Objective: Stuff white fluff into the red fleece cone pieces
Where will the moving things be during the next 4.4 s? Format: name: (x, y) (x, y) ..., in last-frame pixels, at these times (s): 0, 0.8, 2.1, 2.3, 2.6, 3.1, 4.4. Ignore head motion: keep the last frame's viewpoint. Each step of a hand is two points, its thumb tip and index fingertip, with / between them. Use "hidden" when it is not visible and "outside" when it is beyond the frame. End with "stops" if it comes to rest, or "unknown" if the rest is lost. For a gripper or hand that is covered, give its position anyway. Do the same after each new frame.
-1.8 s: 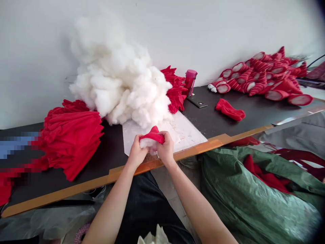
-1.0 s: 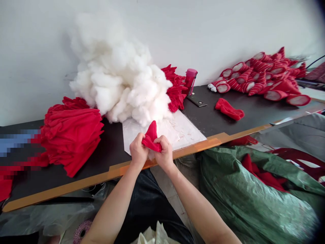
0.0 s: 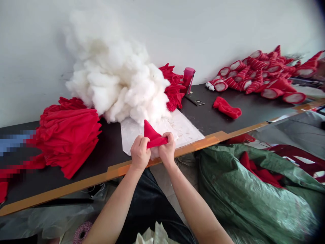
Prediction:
red fleece cone: (153, 136) (135, 131) (135, 129) (134, 128) (132, 129) (122, 125) (142, 133)
left hand: (146, 145)/(149, 144) (143, 129)/(141, 130) (139, 126)/(139, 124) (138, 124)/(141, 125) (140, 127)/(137, 127) (130, 124)/(125, 123) (140, 126)/(141, 127)
right hand: (161, 142)/(163, 140) (145, 143)/(142, 141) (147, 134)/(145, 129) (145, 136)/(144, 129) (142, 135)/(141, 134) (156, 129)/(158, 131) (153, 133)/(155, 132)

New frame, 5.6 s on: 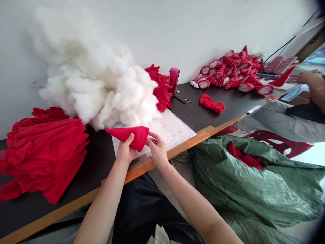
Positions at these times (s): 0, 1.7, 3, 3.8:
left hand: (135, 133)/(133, 129) (139, 135)/(140, 134) (68, 124)/(70, 120) (99, 113)/(95, 113)

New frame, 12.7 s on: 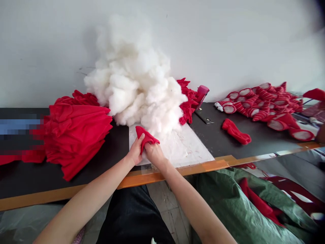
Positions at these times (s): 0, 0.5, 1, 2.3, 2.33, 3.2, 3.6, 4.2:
red fleece cone: (147, 138) (149, 138) (148, 138) (152, 141) (152, 140) (152, 138) (146, 138) (149, 144)
left hand: (146, 133)/(147, 134) (149, 135)/(149, 132) (147, 135)/(147, 133) (147, 146)/(147, 140) (144, 146)/(146, 140) (143, 141)/(143, 141) (142, 144)/(142, 142) (149, 143)/(149, 139)

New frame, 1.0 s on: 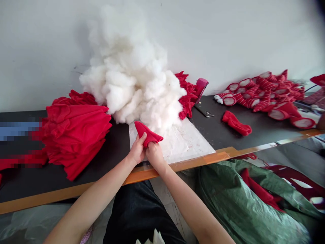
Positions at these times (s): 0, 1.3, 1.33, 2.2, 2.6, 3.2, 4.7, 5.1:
red fleece cone: (148, 134) (152, 137) (152, 136) (152, 134) (145, 134) (149, 141) (145, 143) (151, 141)
wad of white fluff: hidden hidden hidden hidden hidden (162, 118) (145, 152) (150, 151)
left hand: (147, 132)/(146, 129) (147, 143)/(147, 136) (145, 142)/(146, 136) (143, 138)/(143, 138) (142, 141)/(142, 138) (149, 139)/(149, 135) (143, 149)/(140, 146) (142, 149)/(139, 146)

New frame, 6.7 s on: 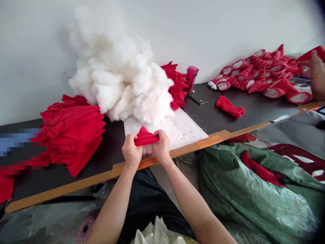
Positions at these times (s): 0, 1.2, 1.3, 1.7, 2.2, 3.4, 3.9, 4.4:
red fleece cone: (146, 138) (138, 136) (140, 137) (136, 137) (137, 136) (143, 139) (146, 139) (144, 141)
wad of white fluff: (147, 149) (145, 145) (145, 145) (143, 144) hidden hidden hidden hidden
left hand: (138, 142)/(139, 141) (140, 129)/(139, 130) (141, 130)/(142, 133) (131, 126)/(138, 130) (138, 130)/(138, 132) (144, 135)/(142, 132) (151, 139)/(150, 133) (152, 139)/(147, 133)
right hand: (154, 140)/(153, 138) (147, 142)/(139, 140) (147, 145)/(140, 145) (144, 144)/(144, 135) (145, 144)/(144, 137) (153, 150)/(154, 136) (146, 156)/(144, 144) (152, 151)/(151, 140)

